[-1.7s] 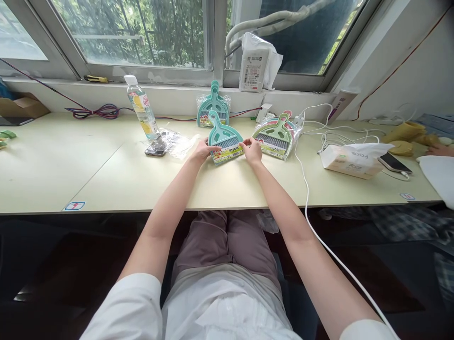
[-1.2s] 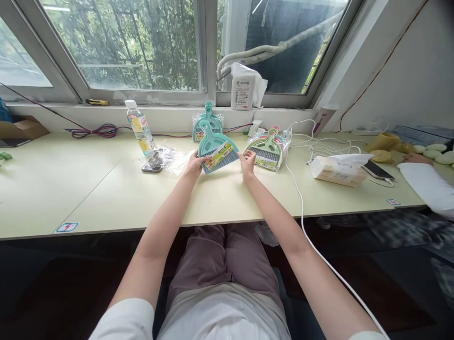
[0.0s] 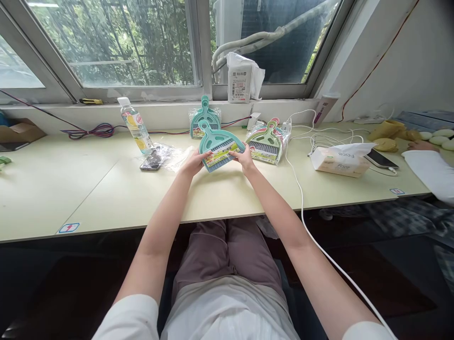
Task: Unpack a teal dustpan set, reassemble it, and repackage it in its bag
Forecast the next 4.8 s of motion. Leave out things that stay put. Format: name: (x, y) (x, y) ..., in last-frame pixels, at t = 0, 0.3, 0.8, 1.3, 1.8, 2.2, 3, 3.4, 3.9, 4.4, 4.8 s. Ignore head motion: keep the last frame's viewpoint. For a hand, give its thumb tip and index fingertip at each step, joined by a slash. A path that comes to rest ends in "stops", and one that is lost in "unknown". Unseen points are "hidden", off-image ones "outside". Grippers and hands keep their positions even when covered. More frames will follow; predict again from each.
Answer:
teal dustpan and brush set: (219, 147) (219, 147) (221, 142) (221, 144) (224, 142) (226, 143) (221, 150) (219, 155) (223, 159) stops
clear plastic bag: (171, 157) (171, 157) (171, 157) (171, 157) (171, 157) (172, 152) (185, 155) (183, 151) (189, 151) (192, 148) (193, 148)
left hand: (213, 153)/(212, 146) (215, 154)/(214, 148) (216, 150)/(215, 144) (217, 153)/(216, 144) (205, 141)/(209, 143) (191, 162)/(198, 157) (195, 162)/(199, 164) (191, 160)/(195, 152) (190, 157)/(195, 158) (192, 151)/(195, 145) (192, 152)/(197, 146)
right hand: (228, 151)/(237, 140) (229, 151)/(238, 140) (229, 145)/(231, 143) (226, 151)/(226, 149) (227, 148)/(229, 146) (229, 149)/(232, 147) (225, 154)/(227, 150) (225, 158)/(225, 153) (230, 160)/(231, 154) stops

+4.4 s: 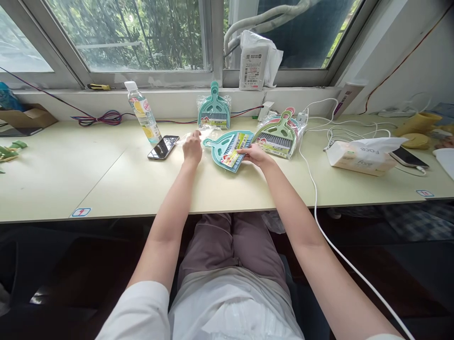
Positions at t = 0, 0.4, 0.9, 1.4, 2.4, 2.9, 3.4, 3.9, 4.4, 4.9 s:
teal dustpan and brush set: (229, 150) (231, 148) (231, 147) (228, 140) (235, 131) (234, 131) (235, 130) (220, 140) (221, 138) (241, 128)
clear plastic bag: (200, 138) (201, 137) (213, 132) (217, 129) (229, 121) (232, 125) (233, 125) (222, 137) (222, 137) (244, 127)
left hand: (199, 140)/(203, 135) (200, 142)/(205, 136) (213, 142)/(219, 140) unknown
right hand: (236, 152)/(236, 147) (238, 150)/(239, 145) (234, 150)/(236, 144) (232, 145)/(235, 143) (239, 139)/(241, 136) (237, 138)/(242, 134) (239, 138)/(245, 133) (228, 146)/(232, 141) (230, 144)/(233, 140) (245, 138)/(249, 130)

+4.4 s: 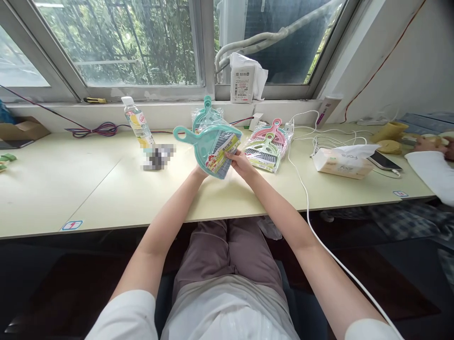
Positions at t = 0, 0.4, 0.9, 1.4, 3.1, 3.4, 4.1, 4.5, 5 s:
teal dustpan and brush set: (214, 148) (233, 138) (232, 139) (231, 139) (208, 153) (213, 147) (229, 138) (230, 138) (215, 138)
clear plastic bag: (215, 147) (234, 138) (233, 139) (231, 139) (209, 154) (213, 148) (229, 138) (230, 138) (213, 140)
left hand: (208, 143)/(223, 142) (229, 150)/(223, 140) (227, 153)/(222, 143) (225, 152)/(221, 143) (218, 146)/(232, 149) (215, 142)/(227, 146) (221, 151)/(221, 146) (222, 150)/(220, 146) (205, 150)/(204, 145)
right hand: (222, 153)/(225, 149) (237, 147)/(240, 140) (235, 147)/(238, 143) (236, 145)/(237, 145) (219, 162)/(219, 156) (222, 156)/(222, 152) (234, 148)/(234, 144) (235, 147)/(234, 143) (241, 149)/(236, 148)

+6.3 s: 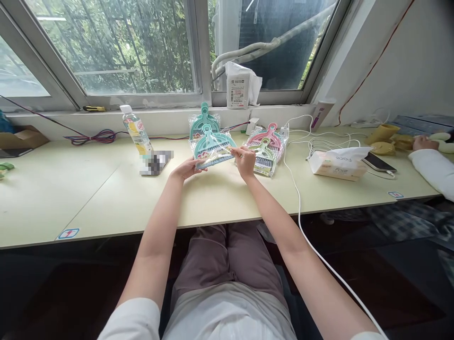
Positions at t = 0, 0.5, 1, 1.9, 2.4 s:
teal dustpan and brush set: (213, 148) (215, 149) (219, 147) (222, 149) (260, 156)
clear plastic bag: (213, 148) (215, 149) (219, 147) (222, 149) (260, 156)
left hand: (206, 161)/(206, 158) (208, 168)/(209, 161) (206, 153)/(211, 152) (212, 159)/(211, 160) (243, 165)/(240, 162)
right hand: (232, 149)/(227, 148) (232, 150)/(239, 140) (233, 150)/(232, 146) (229, 166)/(232, 166) (272, 172)/(276, 167)

